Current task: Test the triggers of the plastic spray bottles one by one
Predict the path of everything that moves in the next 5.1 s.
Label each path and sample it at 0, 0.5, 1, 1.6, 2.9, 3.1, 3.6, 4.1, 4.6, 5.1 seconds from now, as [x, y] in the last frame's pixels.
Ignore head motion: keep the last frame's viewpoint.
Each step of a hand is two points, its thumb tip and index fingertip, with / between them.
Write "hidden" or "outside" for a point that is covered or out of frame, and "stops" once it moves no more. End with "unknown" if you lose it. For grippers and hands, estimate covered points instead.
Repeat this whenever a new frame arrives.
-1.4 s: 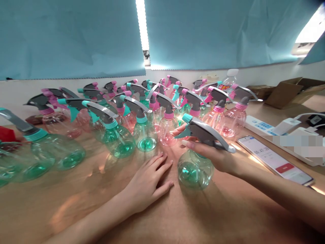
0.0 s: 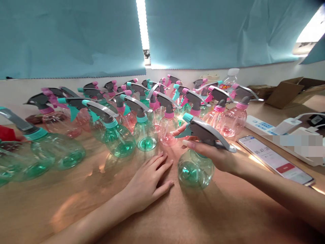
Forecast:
green spray bottle with grey and teal trigger: [197, 157] [197, 157] [200, 159] [199, 157] [198, 157] [199, 157] [201, 157] [200, 157] [201, 159] [183, 167]
right hand: [184, 144]/[177, 135] [184, 141]/[182, 140] [188, 143]/[193, 147] [186, 145]/[182, 140] [186, 144]/[182, 140] [185, 142]/[192, 145] [185, 142]/[196, 147] [187, 143]/[180, 133] [186, 144]/[178, 133] [171, 151]/[159, 140]

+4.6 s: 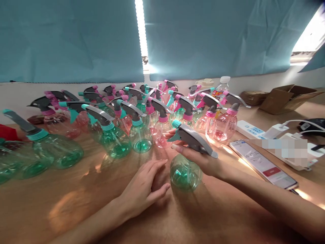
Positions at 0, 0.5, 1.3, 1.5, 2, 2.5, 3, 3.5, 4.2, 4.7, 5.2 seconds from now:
green spray bottle with grey and teal trigger: [187, 161] [173, 167] [71, 185] [77, 164] [87, 144] [89, 142] stops
green spray bottle with grey and teal trigger: [114, 137] [114, 137] [114, 137] [114, 137] [113, 142] [113, 144] [115, 167] [150, 185] [194, 168] [192, 160] [192, 160]
left hand: [167, 184]/[170, 162] [170, 199]/[164, 163] [79, 196]/[73, 175] [76, 174]/[66, 160] [83, 155]/[73, 144] [87, 151]/[78, 143] [93, 193]/[92, 164] [155, 218]/[142, 170] [197, 203]/[186, 158] [168, 188]/[168, 165] [168, 186]/[168, 165]
right hand: [175, 148]/[168, 137] [160, 154]/[150, 143] [22, 213]/[47, 155] [57, 141]/[70, 129] [90, 127]/[93, 112] [93, 125]/[91, 115] [86, 150]/[88, 133] [129, 226]/[124, 154] [185, 160]/[181, 149] [178, 144]/[177, 143] unknown

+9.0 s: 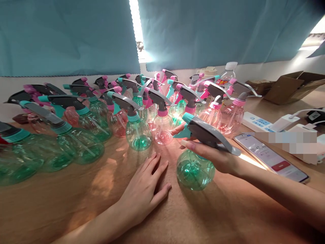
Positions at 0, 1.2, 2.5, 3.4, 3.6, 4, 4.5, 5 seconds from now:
right hand: [184, 144]/[176, 136] [183, 147]/[171, 131] [183, 146]/[172, 134] [182, 144]/[178, 140] [183, 145]/[174, 131] stops

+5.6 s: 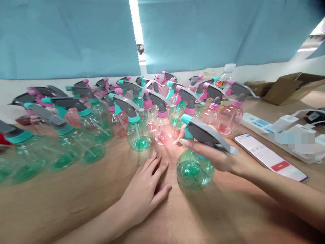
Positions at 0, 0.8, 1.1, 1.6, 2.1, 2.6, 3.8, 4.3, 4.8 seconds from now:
left hand: [169, 185]/[168, 163] [169, 185]/[168, 163] [169, 184]/[168, 163] [169, 185]/[169, 162] [169, 185]/[168, 162] [169, 184]/[169, 162] [168, 183]/[169, 162] [169, 183]/[169, 163] [163, 193]/[163, 171]
right hand: [180, 143]/[182, 144] [181, 146]/[176, 140] [181, 145]/[170, 134] [178, 149]/[173, 137] [178, 149]/[174, 142] [181, 147]/[179, 144] [186, 151]/[177, 149] [177, 157]/[182, 145] [190, 173]/[189, 154]

